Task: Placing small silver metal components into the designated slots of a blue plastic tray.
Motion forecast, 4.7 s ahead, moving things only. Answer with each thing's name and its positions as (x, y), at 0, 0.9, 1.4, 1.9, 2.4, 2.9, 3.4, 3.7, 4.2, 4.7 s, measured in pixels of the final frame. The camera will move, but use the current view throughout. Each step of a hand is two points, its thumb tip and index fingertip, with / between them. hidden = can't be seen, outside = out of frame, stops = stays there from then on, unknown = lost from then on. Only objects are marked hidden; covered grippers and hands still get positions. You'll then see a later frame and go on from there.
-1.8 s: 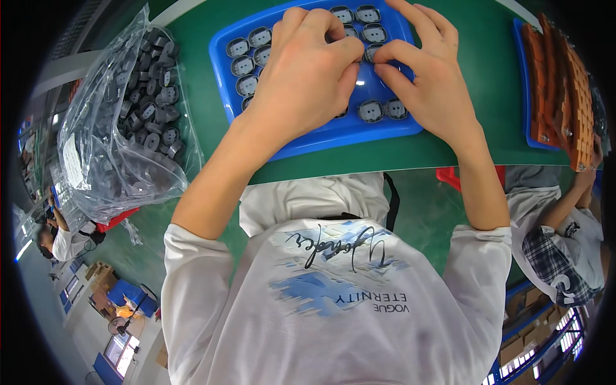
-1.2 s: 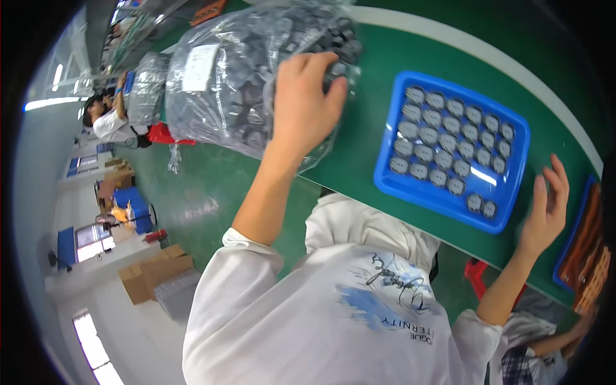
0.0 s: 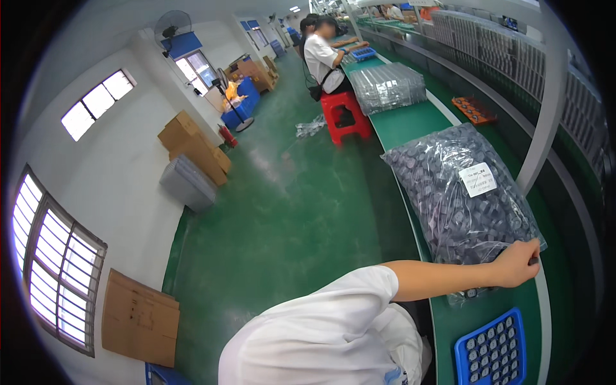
small silver-gray component: hidden hidden (413, 374) outside outside (488, 381) stops
small silver-gray component: hidden (386, 331) (397, 343) (434, 329) (477, 305) (453, 315) stops
left hand: (534, 268)/(534, 257) (404, 338)/(403, 337) (408, 339)/(413, 339) (506, 299)/(518, 288) (478, 311)/(489, 298) (458, 313)/(465, 311) (457, 314)/(464, 310) (457, 314)/(464, 310) (455, 316)/(463, 309) (450, 314)/(459, 304)
right hand: outside (408, 343)/(416, 336) (406, 374)/(422, 367) outside outside outside outside outside outside outside

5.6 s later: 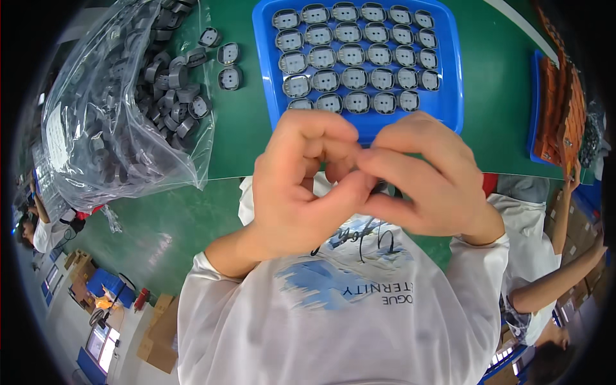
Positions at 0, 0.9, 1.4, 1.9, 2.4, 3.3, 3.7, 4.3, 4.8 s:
small silver-gray component: (373, 181) (433, 108) (428, 108) (427, 102) stops
left hand: (362, 179)/(338, 122) (258, 123)/(249, 108) unknown
right hand: (358, 193)/(363, 156) (438, 115)/(451, 97) (440, 103)/(445, 99) (438, 99)/(445, 97) (411, 95)/(426, 89) (386, 121)/(402, 101) (409, 156)/(424, 121) (429, 137)/(443, 113) (456, 122)/(468, 100)

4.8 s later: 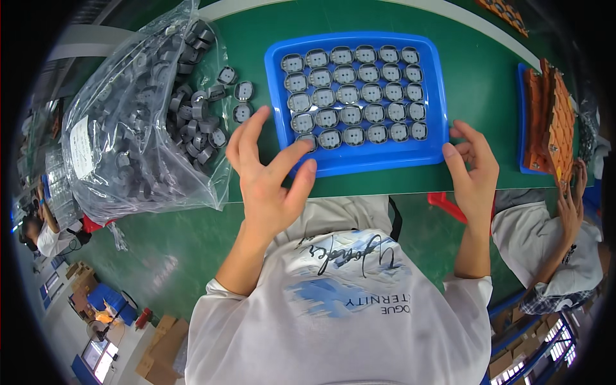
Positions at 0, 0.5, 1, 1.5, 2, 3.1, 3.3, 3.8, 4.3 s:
blue plastic tray: (357, 102) (355, 100) (362, 53) (343, 42) (343, 46) (346, 78) stops
left hand: (308, 166)/(307, 145) (312, 162)/(290, 112) (316, 61)/(284, 22) (301, 84)/(307, 71) (321, 98)/(332, 90) (352, 91)/(343, 40) (355, 92)/(344, 40) (368, 100)/(358, 41) (360, 89)/(347, 34)
right hand: (446, 146)/(456, 124) (438, 130)/(440, 113) (422, 20)/(424, 12) outside outside (401, 81)/(404, 49) (393, 76)/(390, 42) (382, 81)/(380, 51) (365, 71)/(373, 42)

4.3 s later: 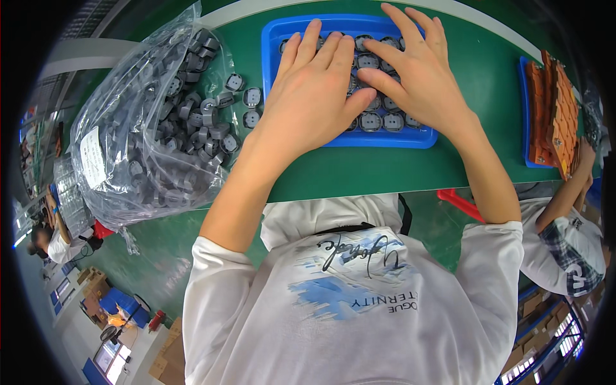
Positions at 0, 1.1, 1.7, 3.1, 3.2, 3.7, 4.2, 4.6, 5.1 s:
left hand: (366, 91)/(350, 37) (346, 97)/(341, 58) (347, 88)/(342, 51) (308, 92)/(305, 61) (310, 94)/(306, 66) (292, 78)/(290, 63) (295, 80)/(290, 66) (267, 79)/(264, 64) unknown
right hand: (370, 73)/(376, 44) (395, 71)/(399, 47) (383, 71)/(386, 43) (376, 68)/(389, 42) (375, 72)/(391, 47) (404, 53)/(404, 46) (409, 52)/(410, 50) (408, 54)/(406, 40) (410, 58)/(410, 42)

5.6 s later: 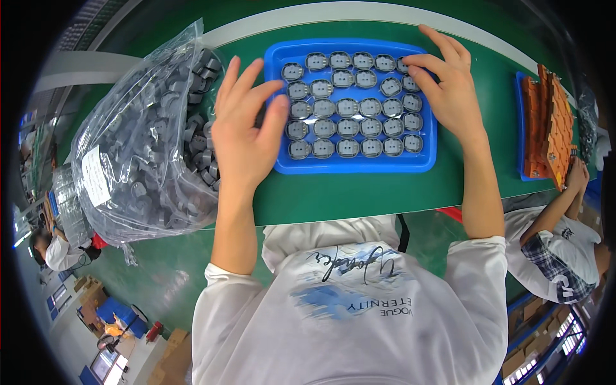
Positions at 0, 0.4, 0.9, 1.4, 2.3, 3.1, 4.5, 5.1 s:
left hand: (281, 101)/(276, 84) (307, 96)/(296, 66) (306, 123)/(298, 93) (304, 107)/(295, 80) (325, 117)/(320, 83) (298, 143)/(298, 111) (299, 145)/(294, 112) (300, 146)/(296, 119)

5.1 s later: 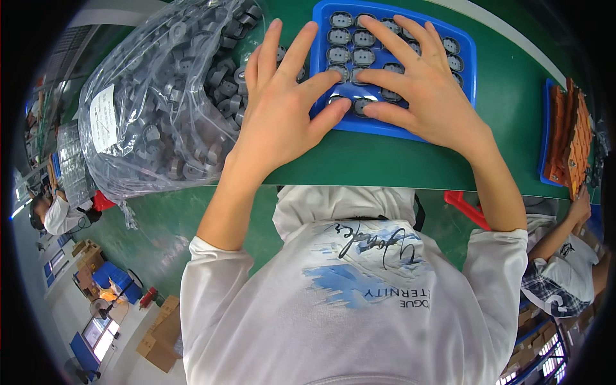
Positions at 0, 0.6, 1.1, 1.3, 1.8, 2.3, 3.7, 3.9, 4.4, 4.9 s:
left hand: (337, 104)/(336, 76) (335, 125)/(335, 97) (386, 99)/(383, 69) (407, 95)/(416, 68) (389, 85)/(388, 55) (395, 73)/(383, 43) (374, 73)/(376, 48) (381, 104)/(382, 84) (383, 105)/(381, 84) (376, 98)/(382, 80)
right hand: (372, 107)/(367, 76) (372, 128)/(369, 96) (435, 104)/(439, 77) (432, 126)/(432, 90) (419, 91)/(426, 60) (409, 81)/(417, 51) (402, 106)/(411, 71) (396, 96)/(401, 57) (412, 117)/(411, 86) (426, 82)/(433, 50)

